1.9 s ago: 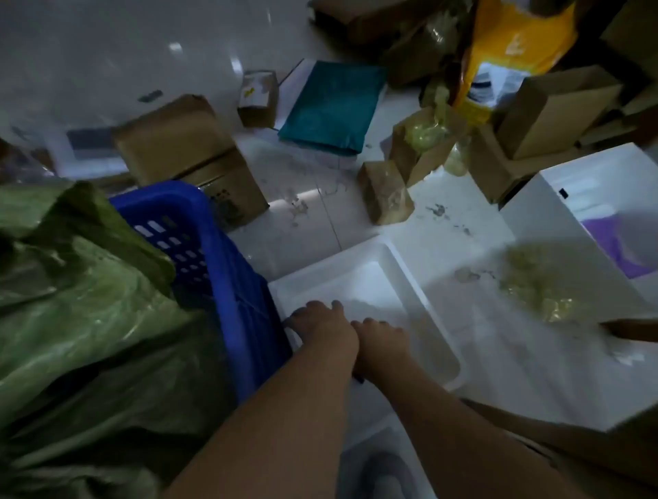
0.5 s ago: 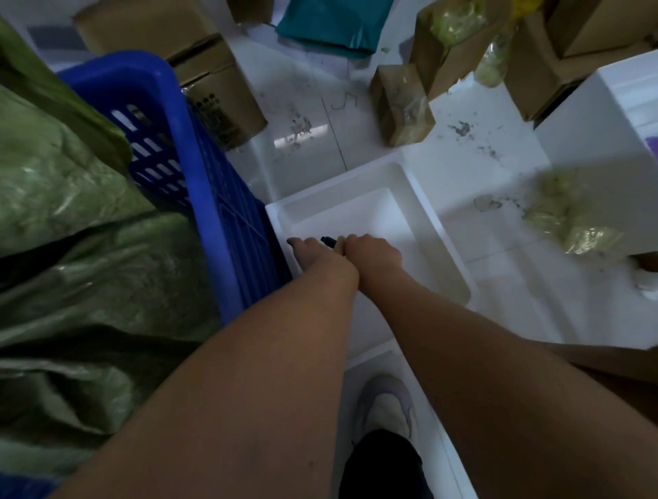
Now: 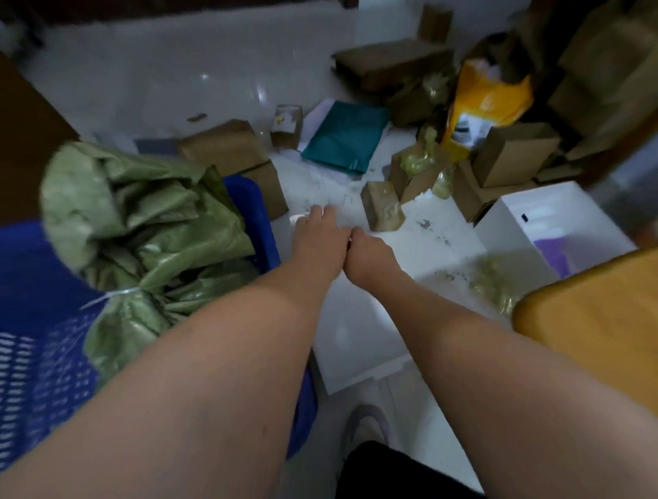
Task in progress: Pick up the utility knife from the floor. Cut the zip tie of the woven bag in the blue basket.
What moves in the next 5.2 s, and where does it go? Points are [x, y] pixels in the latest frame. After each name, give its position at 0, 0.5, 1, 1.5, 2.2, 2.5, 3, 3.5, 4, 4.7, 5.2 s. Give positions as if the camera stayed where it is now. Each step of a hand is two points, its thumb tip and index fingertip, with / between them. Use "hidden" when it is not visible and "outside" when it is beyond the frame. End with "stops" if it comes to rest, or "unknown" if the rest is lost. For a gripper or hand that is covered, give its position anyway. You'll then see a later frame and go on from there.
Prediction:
black utility knife: [349, 245] [209, 286] [97, 312] [126, 310] [111, 314] [96, 317] [106, 314] [93, 309] [97, 314] [97, 310] [122, 330]
green woven bag: [154, 257] [154, 257] [154, 257] [191, 326] [172, 333] [162, 335] [161, 335] [157, 337] [165, 334] [166, 336] [159, 350]
left hand: [338, 247]/[347, 227] [195, 286]/[198, 275] [104, 293]/[41, 297] [146, 312]/[132, 286] [115, 309]/[136, 303] [105, 306]/[118, 308] [102, 303]/[121, 299] [83, 294]/[130, 301] [85, 288]/[126, 292] [86, 287]/[124, 290] [84, 295]/[113, 308]
right hand: [350, 251]/[351, 241] [216, 298]/[210, 286] [126, 327]/[109, 343] [162, 334]/[143, 343] [120, 325]/[112, 340] [110, 325]/[97, 347] [112, 326]/[114, 346] [95, 315]/[107, 321] [94, 319]/[104, 322] [97, 317]/[107, 326] [100, 303]/[77, 325]

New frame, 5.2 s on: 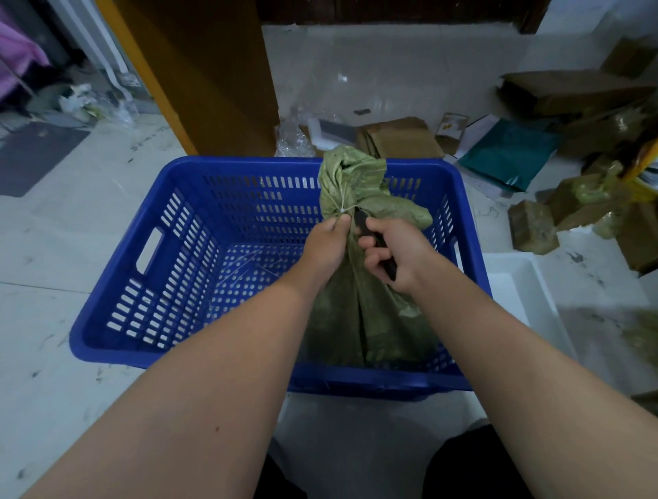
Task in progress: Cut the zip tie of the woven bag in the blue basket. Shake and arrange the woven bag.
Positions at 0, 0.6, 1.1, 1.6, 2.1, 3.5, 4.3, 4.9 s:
black utility knife: [378, 245] [367, 242] [365, 240] [389, 235] [378, 226] [382, 199] [374, 172] [375, 144]
green woven bag: [357, 278] [368, 285] [364, 288] [360, 275] [366, 276] [368, 272] [356, 256] [325, 219]
white zip tie: [343, 210] [343, 210] [343, 210] [337, 207] [330, 204] hidden hidden hidden
left hand: [346, 214]/[358, 231] [342, 210]/[355, 223] [340, 209]/[355, 225] [322, 211]/[327, 224] [341, 206]/[352, 219] [345, 246]/[362, 243] [361, 211]/[361, 203] [282, 164]/[310, 154]
right hand: [366, 221]/[357, 230] [364, 217]/[353, 224] [360, 217]/[348, 225] [390, 218]/[386, 218] [381, 206]/[362, 209] [368, 225]/[369, 210] [352, 206]/[361, 192] [385, 155]/[392, 159]

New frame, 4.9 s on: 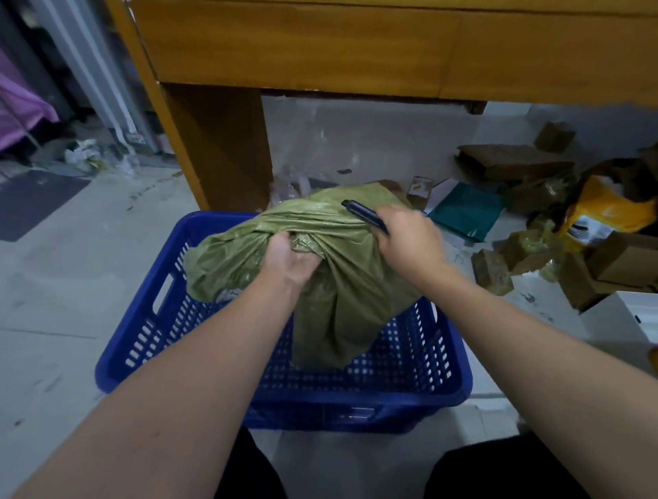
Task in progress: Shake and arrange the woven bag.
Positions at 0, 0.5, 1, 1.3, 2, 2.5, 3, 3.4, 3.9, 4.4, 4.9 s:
black utility knife: [366, 215] [334, 200] [331, 217] [323, 214] [430, 239] [423, 293] [406, 249] [421, 208] [374, 177] [369, 189] [356, 160]
green woven bag: [329, 268] [319, 288] [326, 310] [328, 309] [348, 264] [338, 271] [323, 271] [330, 273] [340, 291] [341, 286] [317, 274]
left hand: [296, 226]/[316, 219] [287, 258]/[271, 276] [363, 302]/[332, 280] [347, 262]/[344, 266] [279, 215]/[287, 217] [271, 222]/[277, 223] [255, 224]/[262, 226] [258, 232]/[269, 249] [329, 233]/[338, 175] [324, 192]/[336, 183] [302, 149]/[308, 146]
right hand: [374, 223]/[378, 225] [353, 214]/[347, 214] [349, 232]/[345, 233] [339, 230]/[342, 233] [386, 232]/[418, 251] [392, 268]/[404, 276] [391, 263]/[397, 263] [409, 225]/[404, 222] [365, 214]/[367, 200] [342, 225]/[356, 211] [345, 171]/[343, 181]

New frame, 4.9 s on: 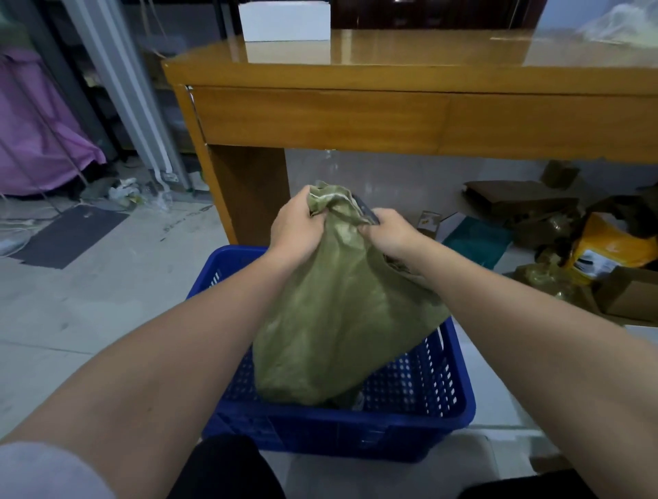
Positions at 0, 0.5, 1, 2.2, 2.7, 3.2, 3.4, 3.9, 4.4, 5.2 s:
black utility knife: [367, 211] [376, 180] [386, 197] [402, 237] [406, 240] [393, 237] [391, 242] [367, 246] [383, 248] [407, 254]
green woven bag: [334, 303] [347, 294] [340, 284] [362, 216] [362, 227] [349, 212] [348, 214] [316, 201] [320, 216] [356, 235]
left hand: [324, 203]/[328, 200] [348, 232]/[307, 193] [314, 188]/[315, 194] [317, 179]/[301, 151] [302, 215]/[313, 217] [282, 193]/[287, 197] [283, 195]/[283, 188] [253, 194]/[256, 180] [270, 205]/[270, 198] [345, 251]/[311, 202]
right hand: [357, 220]/[356, 228] [366, 200]/[361, 206] [363, 242]/[388, 200] [400, 198]/[389, 200] [413, 212]/[409, 208] [399, 213]/[390, 212] [395, 217]/[388, 217] [372, 218]/[364, 220] [384, 222]/[380, 227] [402, 220]/[402, 222]

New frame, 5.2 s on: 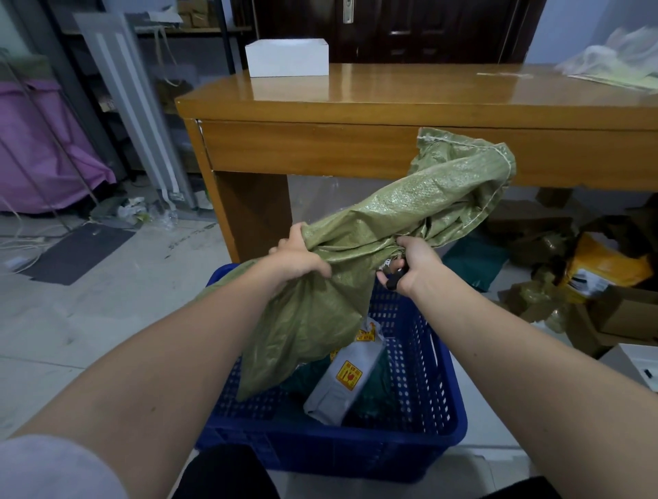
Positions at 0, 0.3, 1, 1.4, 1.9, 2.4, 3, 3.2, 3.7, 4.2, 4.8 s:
black utility knife: [397, 276] [400, 278] [387, 292] [414, 285] [458, 289] [447, 298] [439, 256] [433, 259] [424, 255] [424, 263] [410, 256]
green woven bag: [350, 257] [350, 265] [337, 247] [342, 262] [342, 295] [340, 314] [339, 317] [338, 318] [349, 330] [353, 334] [349, 329]
left hand: [338, 273]/[308, 226] [364, 233]/[351, 231] [314, 218]/[329, 227] [292, 224]/[272, 236] [237, 260]/[233, 243] [259, 248]/[251, 235] [244, 274]/[249, 265] [278, 278]/[289, 234] [356, 307]/[351, 237] [357, 304]/[363, 284] [350, 287]/[343, 294]
right hand: [392, 244]/[391, 246] [377, 246]/[382, 245] [356, 251]/[358, 257] [389, 248]/[399, 251] [445, 255]/[444, 261] [422, 291]/[441, 269] [428, 281]/[433, 278] [417, 279]/[424, 279] [406, 272]/[417, 274] [408, 280]/[421, 281] [393, 271]/[399, 252]

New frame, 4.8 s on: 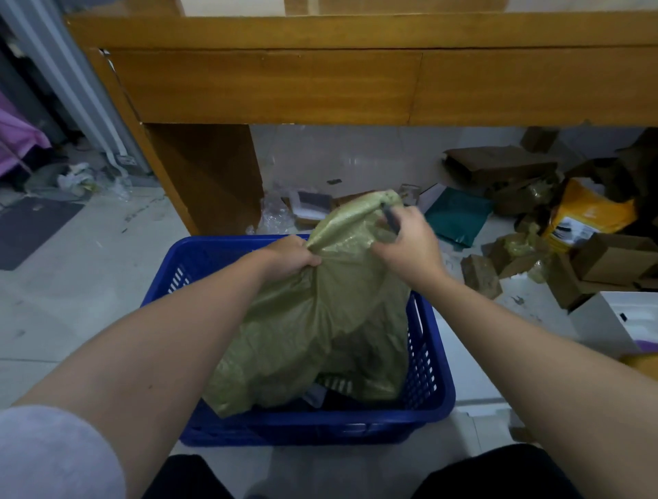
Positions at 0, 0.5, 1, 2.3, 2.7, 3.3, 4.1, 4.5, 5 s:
black utility knife: [392, 219] [333, 241] [344, 237] [347, 263] [324, 251] [337, 268] [329, 262] [331, 242] [336, 243]
green woven bag: [324, 309] [306, 318] [304, 318] [300, 287] [313, 255] [321, 214] [309, 258] [319, 260] [307, 270]
left hand: [323, 259]/[316, 267] [328, 229]/[328, 248] [303, 255]/[302, 253] [285, 257]/[294, 232] [330, 284]/[282, 231] [265, 216]/[278, 221] [267, 219]/[298, 233] [269, 213]/[297, 237] [273, 224]/[303, 243]
right hand: [372, 239]/[379, 215] [306, 278]/[325, 220] [319, 264]/[325, 254] [329, 214]/[340, 215] [340, 217]/[326, 221] [333, 249]/[334, 247] [313, 244]/[310, 231] [301, 254]/[315, 233] [292, 273]/[324, 228]

